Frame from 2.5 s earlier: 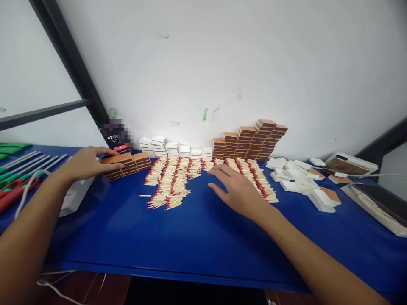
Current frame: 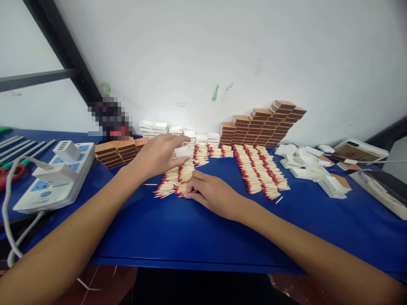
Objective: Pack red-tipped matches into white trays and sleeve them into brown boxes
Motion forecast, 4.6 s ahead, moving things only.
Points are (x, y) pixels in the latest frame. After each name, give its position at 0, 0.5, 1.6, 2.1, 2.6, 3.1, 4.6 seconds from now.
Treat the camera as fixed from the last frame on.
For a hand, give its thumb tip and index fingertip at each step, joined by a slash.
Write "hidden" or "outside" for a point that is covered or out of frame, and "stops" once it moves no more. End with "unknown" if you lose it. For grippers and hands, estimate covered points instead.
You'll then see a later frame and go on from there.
white matchbox tray: (184, 152) (218, 200) (213, 202) (208, 188) (208, 187) (210, 191) (213, 195)
red-tipped match: hidden hidden hidden (215, 175) (209, 188) hidden hidden
left hand: (186, 158)/(189, 143) (225, 210)/(231, 188) (212, 214)/(207, 193) (209, 200)/(204, 179) (209, 198)/(205, 178) (210, 202)/(207, 181) (212, 206)/(212, 183)
right hand: (187, 193)/(190, 195) (210, 179)/(209, 181) (206, 183)/(206, 184) (218, 172)/(222, 176) (213, 183)/(214, 185) (212, 178)/(212, 182) (211, 171)/(213, 175)

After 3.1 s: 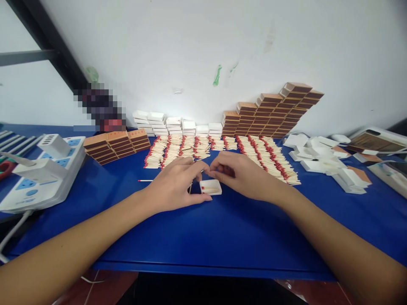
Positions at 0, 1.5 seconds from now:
right hand: (213, 173)/(213, 177) (212, 165)/(214, 170)

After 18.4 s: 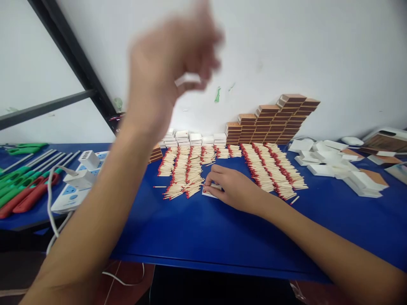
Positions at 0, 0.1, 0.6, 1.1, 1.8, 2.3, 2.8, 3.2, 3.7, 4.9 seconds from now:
white matchbox tray: (211, 191) (211, 191) (212, 191) (215, 193) (223, 204) (214, 182) (214, 181) (196, 156) (197, 156) (206, 169)
red-tipped match: hidden hidden hidden hidden (208, 165) (213, 176) hidden hidden hidden hidden
red-tipped match: hidden hidden hidden hidden hidden hidden hidden hidden (194, 197) (207, 169)
right hand: (207, 188)/(209, 188) (208, 187)/(209, 188) (216, 168)/(213, 169) (214, 165)/(214, 167) (212, 164)/(212, 167) (218, 173)/(221, 176) (214, 176)/(216, 180) (195, 197)/(196, 198) (197, 195)/(199, 198) (210, 171)/(208, 174)

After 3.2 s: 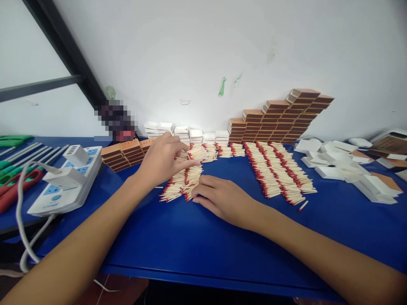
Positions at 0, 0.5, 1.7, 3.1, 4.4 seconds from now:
white matchbox tray: (196, 154) (198, 155) (208, 169) (212, 175) (201, 159)
red-tipped match: hidden (194, 200) (209, 170) (211, 174) hidden
left hand: (199, 163)/(188, 155) (199, 166)/(189, 155) (209, 177)/(199, 166) (214, 189)/(202, 172) (201, 168)/(190, 158)
right hand: (195, 201)/(195, 201) (196, 198)/(198, 201) (212, 173)/(210, 175) (217, 172)/(216, 174) (196, 194)/(195, 196)

